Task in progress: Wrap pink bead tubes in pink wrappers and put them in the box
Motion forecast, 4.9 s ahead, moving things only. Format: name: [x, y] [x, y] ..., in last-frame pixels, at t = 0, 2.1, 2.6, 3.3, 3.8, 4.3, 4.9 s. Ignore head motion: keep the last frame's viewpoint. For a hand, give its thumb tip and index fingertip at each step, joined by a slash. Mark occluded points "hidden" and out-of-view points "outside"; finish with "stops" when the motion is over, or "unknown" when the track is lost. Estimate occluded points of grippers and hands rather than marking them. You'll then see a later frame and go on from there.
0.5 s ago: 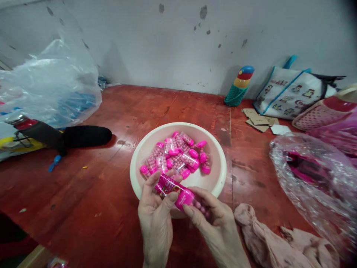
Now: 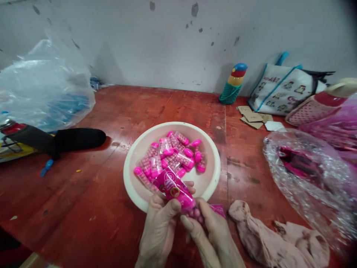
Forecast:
pink printed wrapper: [172, 187] [188, 207] hidden hidden hidden hidden hidden
pink bead tube: [191, 208] [194, 220] hidden hidden hidden hidden hidden
pink printed wrapper: [217, 244] [217, 244] [217, 244] [217, 244] [221, 240] [223, 254] [224, 261]
beige cloth rag: [276, 240] [276, 240] [277, 242] [291, 246] stops
left hand: [180, 200]/[183, 191] [197, 221]/[206, 214] unknown

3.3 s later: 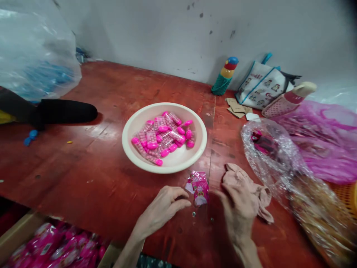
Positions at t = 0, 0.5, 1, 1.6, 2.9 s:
pink printed wrapper: [201, 194] [201, 190] [201, 200] [201, 204] [197, 203]
left hand: [190, 200]/[193, 199] [200, 193]/[202, 195] [202, 191]/[202, 197] [199, 192]/[196, 203] [192, 192]/[189, 200]
right hand: [219, 191]/[222, 185] [206, 195]/[200, 192] [205, 198]/[202, 206] [198, 199]/[197, 204] [201, 196]/[199, 209]

